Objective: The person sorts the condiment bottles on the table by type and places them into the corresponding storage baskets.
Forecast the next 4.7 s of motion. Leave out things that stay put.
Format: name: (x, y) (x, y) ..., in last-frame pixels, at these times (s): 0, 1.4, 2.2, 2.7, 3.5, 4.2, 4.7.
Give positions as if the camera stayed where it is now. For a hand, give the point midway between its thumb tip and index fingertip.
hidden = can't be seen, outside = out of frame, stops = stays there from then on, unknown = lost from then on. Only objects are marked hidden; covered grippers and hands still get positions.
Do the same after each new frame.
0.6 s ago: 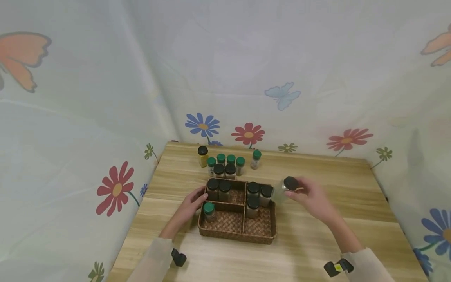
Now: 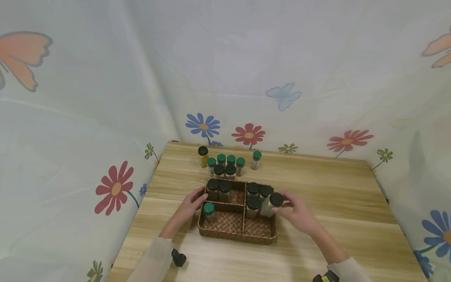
right hand: (267, 200) (258, 207) (259, 206) (259, 205) (260, 204) (264, 203) (270, 184)

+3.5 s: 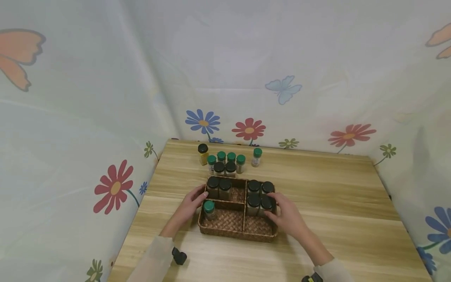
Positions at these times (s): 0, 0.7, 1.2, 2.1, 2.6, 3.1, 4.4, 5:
right hand: (260, 202) (264, 200) (271, 182) (260, 158) (252, 153) (251, 152) (255, 158) (250, 159)

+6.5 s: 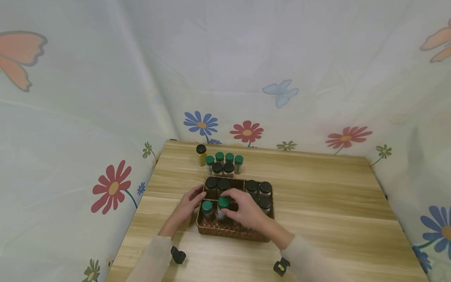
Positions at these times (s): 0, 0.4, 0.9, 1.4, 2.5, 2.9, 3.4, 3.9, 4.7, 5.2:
right hand: (217, 202) (214, 206) (213, 209) (213, 208) (213, 207) (213, 207) (213, 207) (213, 207) (219, 206) (232, 186)

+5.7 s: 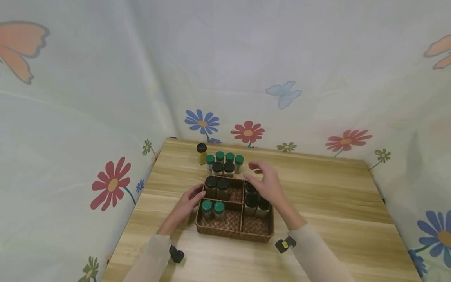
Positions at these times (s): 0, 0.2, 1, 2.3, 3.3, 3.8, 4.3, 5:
green-capped spice bottle: (239, 164) (239, 164) (239, 164) (239, 164) (242, 166) (239, 176) (237, 192) (232, 210)
right hand: (242, 168) (242, 164) (236, 158) (233, 159) (237, 161) (235, 170) (232, 186) (226, 206)

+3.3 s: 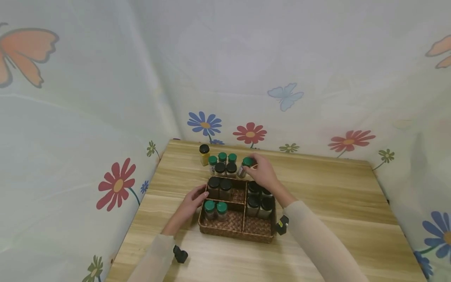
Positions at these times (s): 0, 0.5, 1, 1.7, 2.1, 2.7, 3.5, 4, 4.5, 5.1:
green-capped spice bottle: (245, 167) (241, 176) (239, 192) (234, 210) stops
right hand: (239, 162) (237, 170) (234, 186) (229, 206) (228, 209) (229, 208) (228, 208) (228, 208) (231, 208) (237, 180)

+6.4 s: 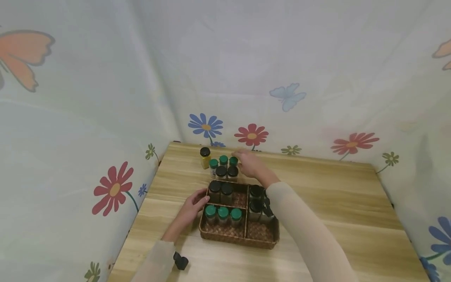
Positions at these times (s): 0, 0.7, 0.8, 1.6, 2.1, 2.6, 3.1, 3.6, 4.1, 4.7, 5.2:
green-capped spice bottle: (233, 162) (236, 166) (238, 167) (245, 172) (245, 173) (247, 169) (243, 177) (232, 202) (219, 218) (214, 222) (212, 225)
right hand: (230, 158) (232, 163) (233, 164) (240, 170) (241, 170) (241, 166) (238, 171) (228, 194) (215, 211) (210, 217) (206, 221)

